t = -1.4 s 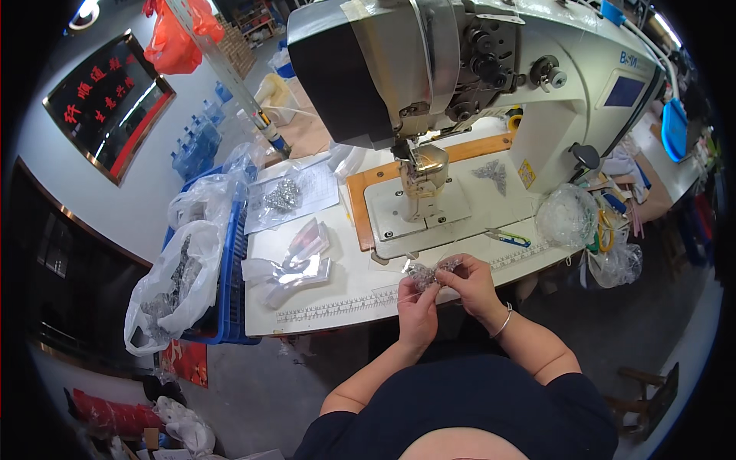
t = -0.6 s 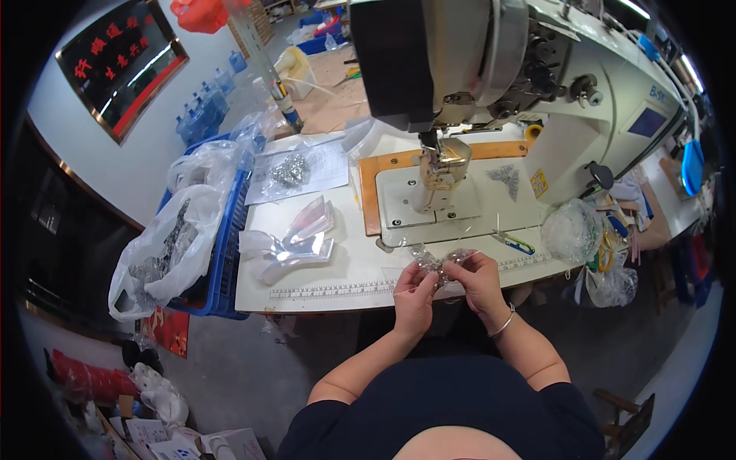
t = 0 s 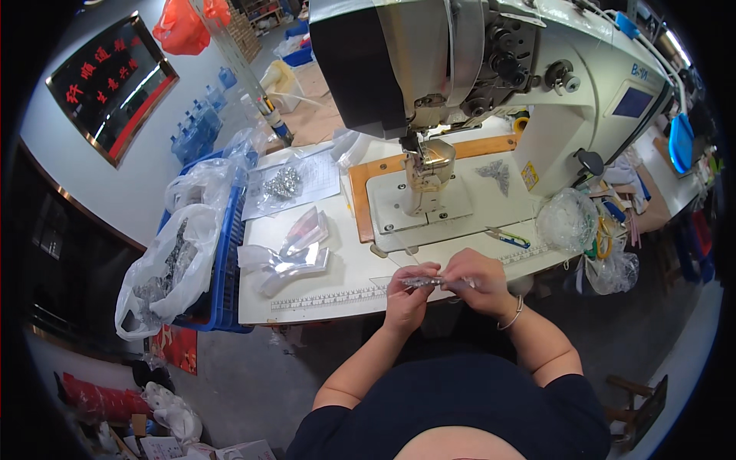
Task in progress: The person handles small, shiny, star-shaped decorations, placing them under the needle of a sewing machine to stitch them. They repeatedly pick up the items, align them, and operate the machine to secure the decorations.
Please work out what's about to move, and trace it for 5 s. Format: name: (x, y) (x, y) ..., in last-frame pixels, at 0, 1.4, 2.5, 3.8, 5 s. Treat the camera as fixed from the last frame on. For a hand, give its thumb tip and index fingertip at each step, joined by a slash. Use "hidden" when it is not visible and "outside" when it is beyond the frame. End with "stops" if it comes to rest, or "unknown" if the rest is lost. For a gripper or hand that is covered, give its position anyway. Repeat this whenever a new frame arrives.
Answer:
silver rhinestone decoration on clear plastic strap: (436, 282) (435, 284) (421, 268) (422, 195) (422, 161)
left hand: (429, 283)/(420, 264) (431, 291)/(428, 283) (420, 273)/(414, 268) (416, 199)/(415, 190) (408, 156)/(413, 141)
right hand: (448, 287)/(449, 278) (462, 290)/(453, 287) (437, 279)/(437, 267) (435, 190)/(435, 191) (441, 155)/(450, 161)

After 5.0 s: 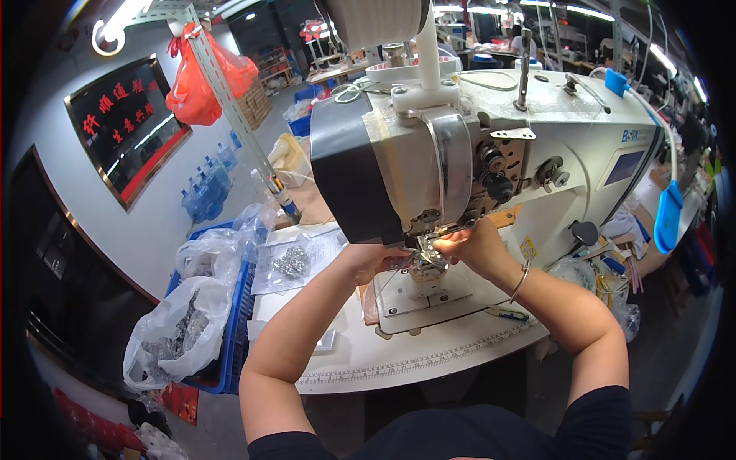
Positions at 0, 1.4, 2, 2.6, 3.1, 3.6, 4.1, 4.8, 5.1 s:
silver rhinestone decoration on clear plastic strap: (422, 252) (422, 253) (431, 298) (435, 343) (429, 322) (411, 334) (424, 359) (438, 360) (430, 337)
left hand: (409, 248)/(413, 231) (404, 246)/(407, 234) (412, 302)/(416, 289) (426, 353)/(423, 332) (427, 353)/(423, 339) (415, 340)/(417, 333) (427, 359)/(425, 356) (435, 362)/(439, 348) (360, 365)/(429, 320)
right hand: (439, 245)/(448, 250) (435, 243)/(442, 247) (449, 299)/(447, 284) (447, 351)/(441, 333) (436, 329)/(439, 315) (456, 344)/(449, 311) (433, 359)/(428, 349) (442, 352)/(440, 341) (444, 325)/(444, 314)

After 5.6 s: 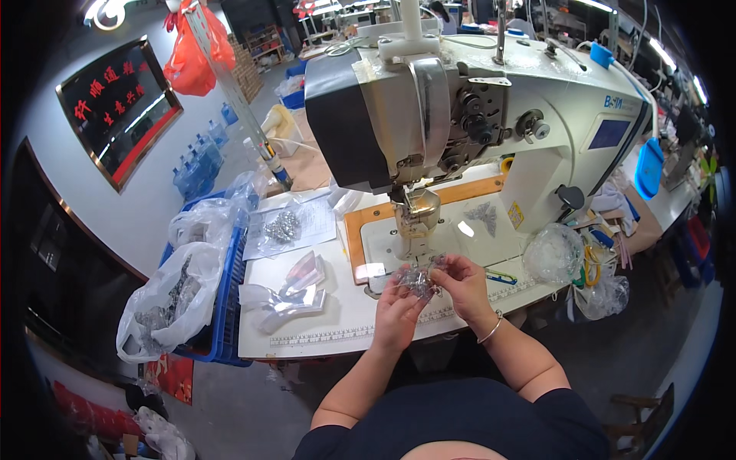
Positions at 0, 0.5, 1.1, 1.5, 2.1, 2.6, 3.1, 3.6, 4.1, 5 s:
silver rhinestone decoration on clear plastic strap: (419, 278) (416, 274) (415, 272) (417, 241) (413, 218) (410, 214) stops
left hand: (413, 299)/(408, 265) (411, 288)/(410, 261) (412, 275)/(407, 261) (410, 244)/(404, 235) (402, 212)/(403, 210) (397, 207)/(400, 201) (393, 210)/(396, 199) stops
right hand: (434, 273)/(437, 264) (428, 270)/(431, 261) (426, 265)/(428, 256) (433, 231)/(430, 229) (425, 208)/(429, 211) (423, 198)/(431, 208) (423, 197)/(432, 207) (422, 199)/(437, 210) (423, 198)/(439, 209) (422, 197)/(431, 206)

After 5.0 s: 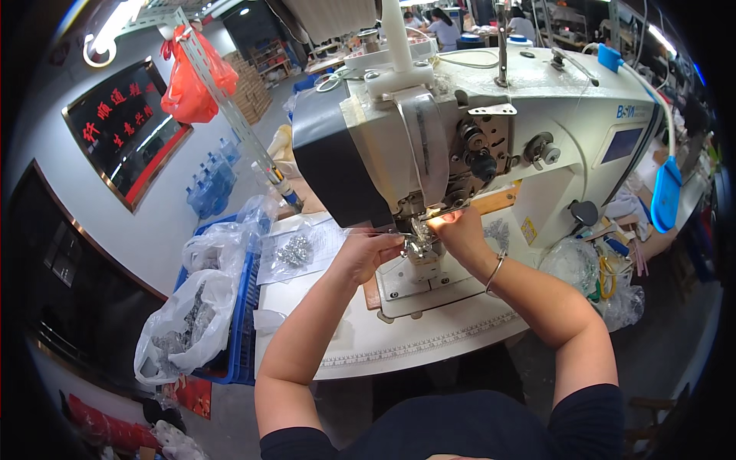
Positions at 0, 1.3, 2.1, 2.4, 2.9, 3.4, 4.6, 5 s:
silver rhinestone decoration on clear plastic strap: (417, 240) (414, 343) (412, 340) (411, 338) (410, 337) (413, 337) (409, 340) (402, 325)
green and blue thread snips: hidden (445, 336) (434, 340) (435, 338) (436, 340) (437, 340) (505, 285) (505, 285)
left hand: (400, 236)/(402, 224) (407, 354)/(409, 327) (411, 351)/(408, 326) (410, 349)/(404, 326) (407, 347)/(402, 325) (412, 348)/(404, 324) (401, 350)/(399, 327) (403, 363)/(394, 354)
right hand: (433, 221)/(442, 229) (447, 344)/(449, 328) (435, 350)/(439, 334) (437, 349)/(440, 334) (436, 348)/(440, 335) (437, 349)/(442, 334) (429, 330)/(420, 326) (422, 322)/(422, 315)

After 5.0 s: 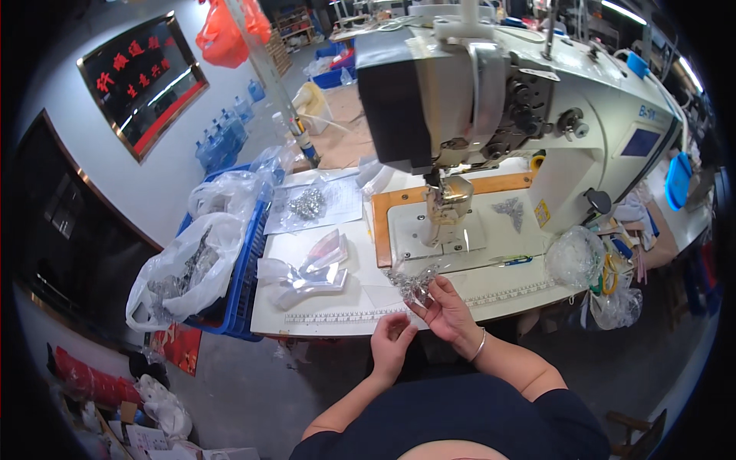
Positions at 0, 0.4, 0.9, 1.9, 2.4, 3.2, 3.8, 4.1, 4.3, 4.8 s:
silver rhinestone decoration on clear plastic strap: (415, 283) (412, 290) (414, 292) (362, 271) (309, 202) stops
clear plastic strap piece: hidden hidden hidden hidden hidden hidden (316, 253) (316, 254) (309, 259) (234, 322)
left hand: (409, 325)/(401, 314) (401, 294)/(391, 279) (397, 302)/(394, 281) (345, 278)/(340, 258) (301, 203)/(301, 204) (316, 270)/(305, 262) (324, 260)/(314, 248) (324, 257)/(314, 247) (310, 251)/(304, 251) (221, 303)/(224, 299)
right hand: (434, 284)/(434, 277) (434, 291)/(434, 278) (437, 292)/(437, 279) (473, 288)/(473, 273) (508, 280)/(509, 272) (494, 289)/(498, 282) (494, 288)/(498, 280) (494, 288)/(498, 281) (493, 286)/(496, 279) (333, 278)/(331, 263)

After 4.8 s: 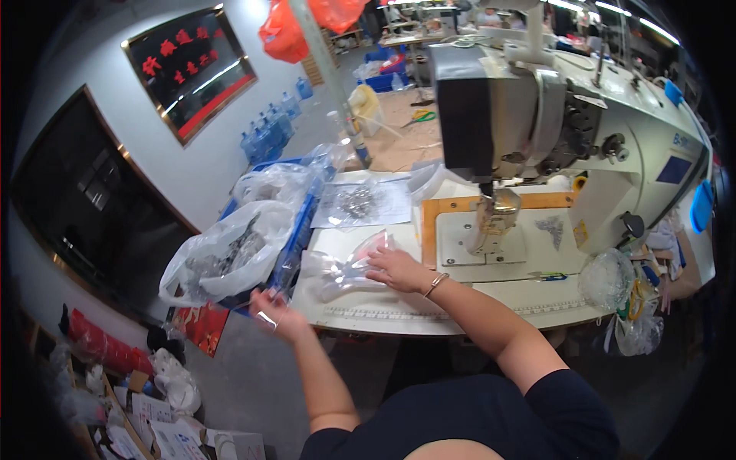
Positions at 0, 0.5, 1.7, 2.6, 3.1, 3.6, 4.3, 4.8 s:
silver rhinestone decoration: (552, 228) (548, 225) (499, 346) (479, 343) (471, 347) (471, 342) (477, 331) (472, 328)
clear plastic strap piece: (270, 313) (447, 301) (442, 296) (456, 330) (451, 328) (452, 330) (462, 342) (458, 343)
left hand: (260, 293)/(263, 290) (506, 335)/(494, 297) (459, 319)/(459, 301) (451, 315)/(465, 312) (454, 319)/(455, 316) (443, 332)/(448, 326) (464, 324)/(476, 311) (457, 327)/(474, 315)
right hand: (373, 279)/(372, 265) (554, 237)/(558, 233) (505, 353)/(504, 344) (490, 347)/(485, 338) (480, 349)/(477, 340) (480, 345)/(477, 338) (488, 338)/(486, 325) (484, 327)/(485, 314)

